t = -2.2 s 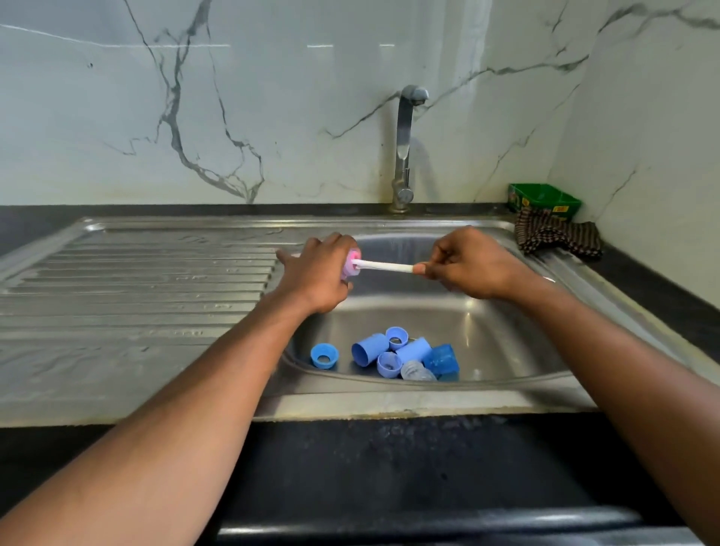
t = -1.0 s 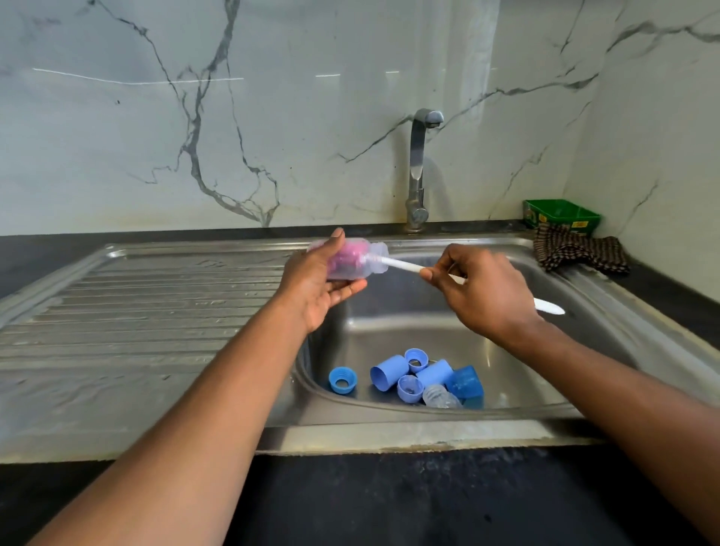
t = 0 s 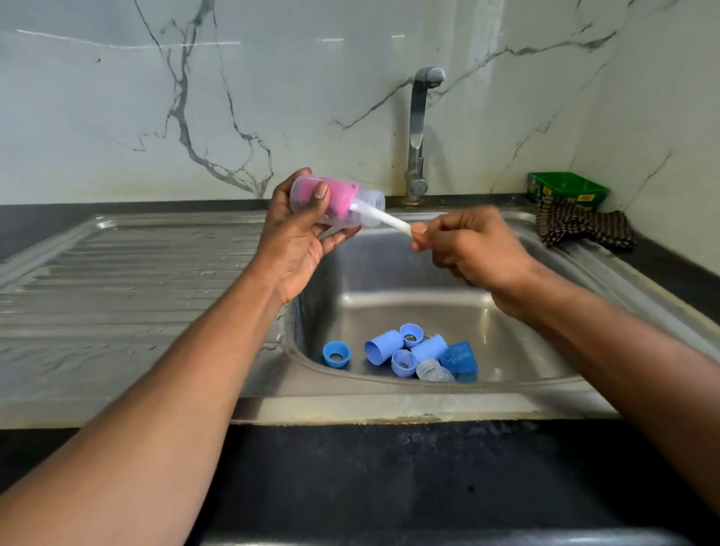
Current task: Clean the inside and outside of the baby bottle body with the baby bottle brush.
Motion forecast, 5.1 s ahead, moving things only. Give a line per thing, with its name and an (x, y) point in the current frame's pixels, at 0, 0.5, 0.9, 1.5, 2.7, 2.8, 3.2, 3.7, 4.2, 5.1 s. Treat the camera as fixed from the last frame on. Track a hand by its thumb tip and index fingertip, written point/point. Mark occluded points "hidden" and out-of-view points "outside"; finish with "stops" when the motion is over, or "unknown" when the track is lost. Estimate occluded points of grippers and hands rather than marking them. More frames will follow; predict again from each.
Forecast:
clear baby bottle body: (336, 202) (334, 245) (353, 220) (346, 193) (355, 218) (352, 223) (294, 218) (326, 209) (291, 190) (300, 199)
white-handled bottle brush with pink sponge head: (403, 226) (402, 256) (415, 249) (407, 226) (423, 250) (413, 246) (396, 253) (390, 249) (398, 252) (405, 256)
left hand: (330, 192)/(317, 175) (323, 203)/(309, 225) (342, 215)/(328, 216) (325, 198)/(312, 183) (333, 210)/(320, 205) (325, 206)/(319, 206) (297, 189)/(282, 204) (336, 189)/(301, 188) (303, 169)/(266, 172) (318, 181)/(275, 186)
right hand: (414, 225)/(415, 248) (402, 252)/(411, 257) (418, 250)/(413, 267) (417, 229)/(415, 243) (422, 252)/(436, 262) (417, 253)/(434, 260) (396, 252)/(413, 262) (393, 252)/(407, 261) (398, 255)/(410, 264) (404, 258)/(421, 265)

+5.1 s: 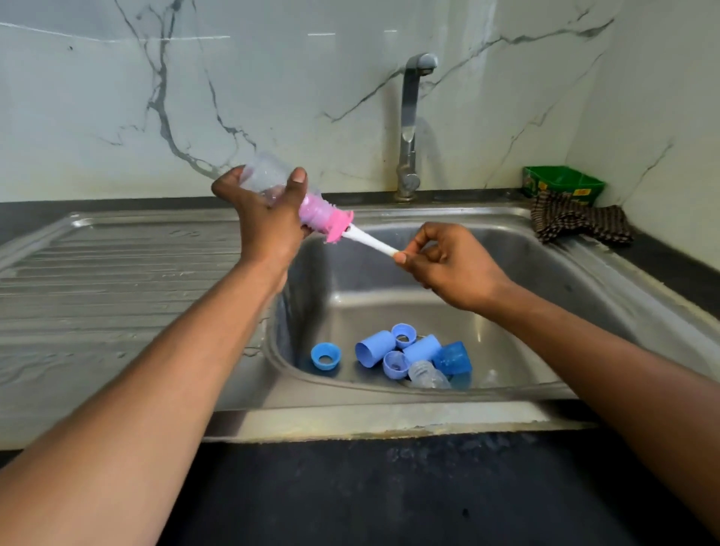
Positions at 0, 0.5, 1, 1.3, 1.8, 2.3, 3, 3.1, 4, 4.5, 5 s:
clear baby bottle body: (281, 191) (306, 189) (275, 183) (302, 202) (301, 198) (280, 193) (261, 189) (286, 199) (332, 216) (337, 228) (310, 225)
white-handled bottle brush with pink sponge head: (394, 252) (404, 244) (396, 246) (389, 232) (410, 238) (419, 234) (430, 242) (424, 243) (496, 218) (473, 239) (502, 223)
left hand: (300, 171)/(254, 177) (309, 162)/(270, 173) (279, 162)/(239, 169) (314, 181)/(275, 180) (313, 173)/(272, 179) (294, 174)/(250, 179) (276, 168)/(233, 176) (305, 182)/(257, 174) (332, 194)/(330, 197) (337, 193)/(327, 204) (308, 195)/(309, 214)
right hand: (393, 254)/(411, 262) (400, 249)/(412, 255) (401, 250)/(413, 254) (395, 257)/(391, 244) (401, 256)/(406, 247) (406, 257)/(415, 253) (424, 260)/(433, 256) (414, 258)/(426, 257) (427, 216)/(423, 223) (408, 241)/(433, 247) (410, 227)/(440, 226)

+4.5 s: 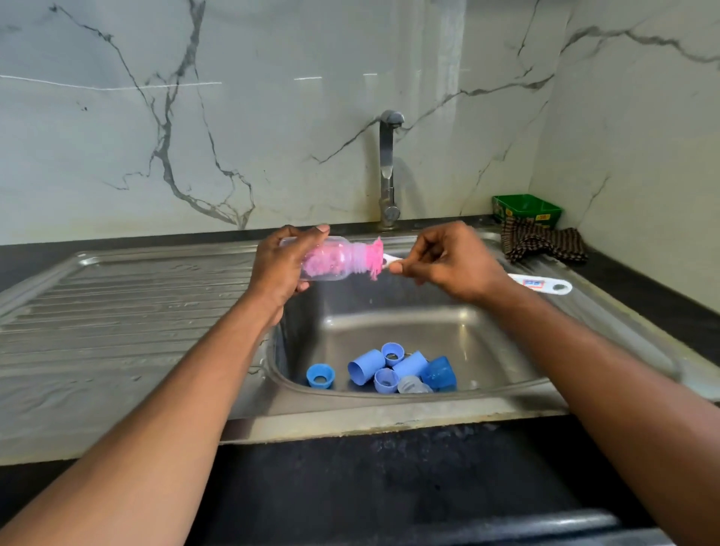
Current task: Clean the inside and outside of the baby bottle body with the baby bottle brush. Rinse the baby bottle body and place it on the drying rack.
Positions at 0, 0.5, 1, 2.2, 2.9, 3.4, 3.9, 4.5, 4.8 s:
clear baby bottle body: (327, 258) (303, 256) (325, 247) (453, 247) (418, 237) (396, 246) (393, 232) (398, 253) (396, 246)
white-handled bottle brush with pink sponge head: (422, 266) (434, 253) (483, 286) (629, 282) (633, 273) stops
left hand: (326, 228)/(317, 238) (301, 231)/(302, 246) (349, 241)/(312, 218) (457, 240)/(429, 258) (410, 191)/(402, 186) (385, 203)/(380, 206) (396, 222)/(390, 224) (387, 232)/(393, 241) (390, 221)/(391, 237)
right hand: (388, 266)/(410, 271) (388, 255)/(415, 253) (441, 280)/(451, 282) (593, 262)/(597, 254) (405, 224)/(421, 219) (387, 232)/(392, 236) (394, 219)/(375, 233) (383, 250)/(393, 243) (375, 249)/(395, 224)

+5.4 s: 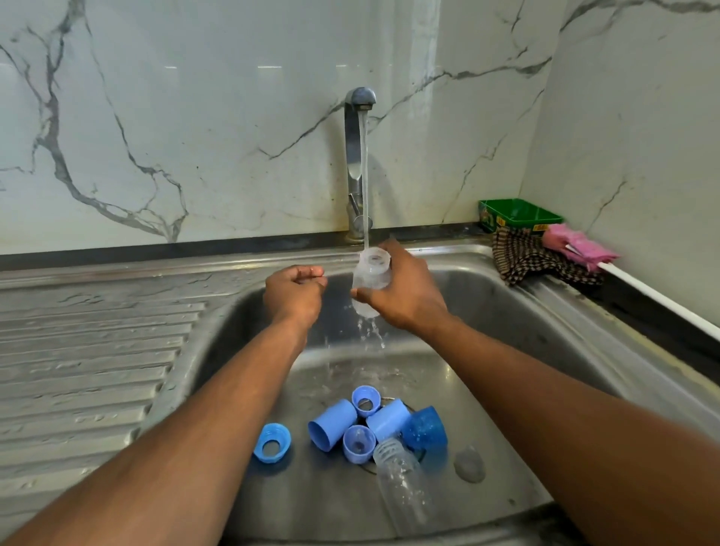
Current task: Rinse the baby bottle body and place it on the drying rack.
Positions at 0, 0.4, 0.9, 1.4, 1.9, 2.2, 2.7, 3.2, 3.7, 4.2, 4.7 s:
clear baby bottle body: (370, 283) (367, 289) (361, 293) (382, 335) (321, 354) (317, 318) outside outside outside hidden hidden
left hand: (323, 280)/(325, 271) (317, 271)/(337, 255) (363, 172)/(383, 206) (350, 332)/(333, 280) (353, 455)/(326, 355) (329, 403)/(301, 330) outside unknown
right hand: (352, 299)/(372, 261) (344, 291)/(371, 260) (340, 261)/(363, 258) (346, 340)/(380, 313) (319, 401)/(324, 311) (301, 366)/(334, 280) outside unknown

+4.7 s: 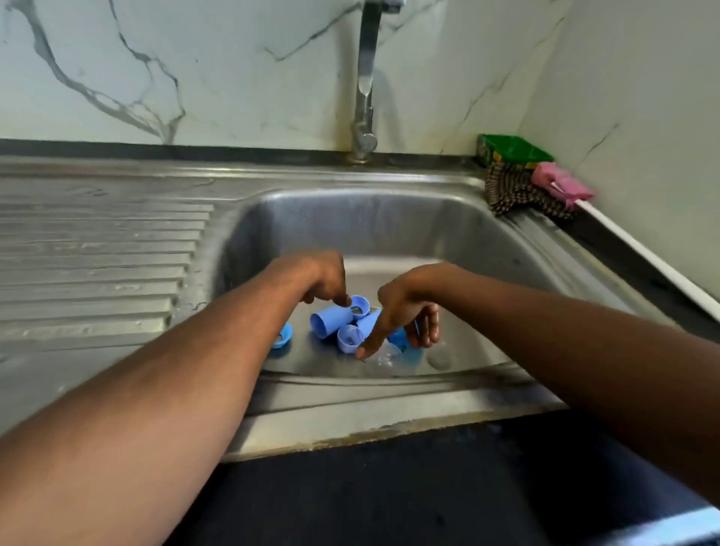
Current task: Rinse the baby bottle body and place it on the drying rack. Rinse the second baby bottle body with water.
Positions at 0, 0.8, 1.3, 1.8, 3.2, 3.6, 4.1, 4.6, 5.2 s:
clear baby bottle body: (386, 357) (408, 199) (389, 193) (374, 187) (375, 192) (371, 207) (369, 212) (383, 233) (392, 228)
left hand: (352, 302)/(334, 289) (327, 226)/(342, 219) (381, 100)/(373, 112) (354, 149)/(374, 175) (357, 157)/(361, 177) (344, 45)/(346, 99) (348, 69)/(361, 123) (350, 249)/(322, 215) (347, 273)/(329, 235)
right hand: (363, 359)/(405, 331) (410, 181)/(392, 204) (380, 188)/(385, 191) (369, 177)/(369, 181) (353, 204)/(379, 177) (353, 211)/(379, 180) (351, 223)/(375, 197) (365, 243)/(381, 225) (398, 236)/(385, 206)

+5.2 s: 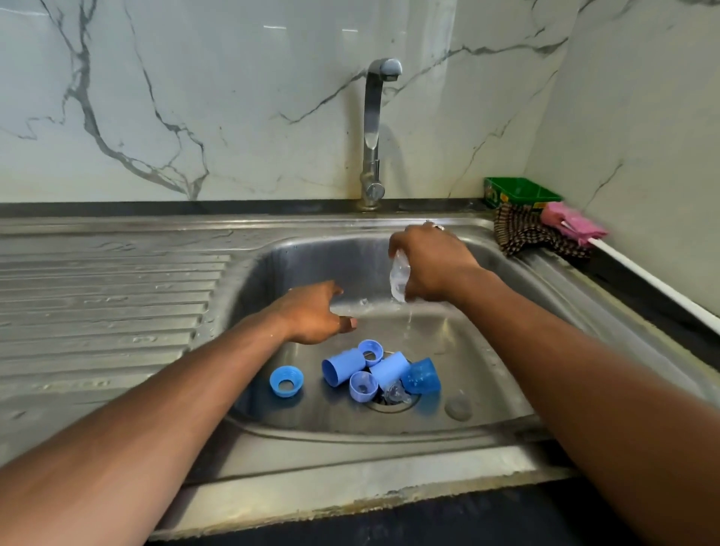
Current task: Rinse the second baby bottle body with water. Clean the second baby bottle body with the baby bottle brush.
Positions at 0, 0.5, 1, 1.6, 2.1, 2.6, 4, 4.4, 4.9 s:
clear baby bottle body: (402, 274) (379, 249) (390, 260) (309, 259) (290, 252) (299, 252) (316, 262) (323, 240) (314, 242)
white-handled bottle brush with pink sponge head: (640, 271) (640, 271) (640, 272) (507, 218) (342, 272) (346, 229) (351, 224) (382, 315) (355, 265)
left hand: (357, 320)/(340, 281) (352, 244)/(366, 320) (413, 254)/(387, 261) (310, 231)/(336, 263) (283, 230)/(316, 240) (294, 217)/(318, 244) (308, 237)/(328, 256) (279, 216)/(330, 247) (315, 222)/(342, 231)
right hand: (408, 281)/(394, 252) (360, 236)/(389, 237) (572, 236)/(596, 217) (427, 192)/(426, 157) (322, 282)/(327, 250) (336, 257)/(316, 205) (346, 244)/(324, 197) (309, 306)/(278, 262) (333, 268)/(313, 223)

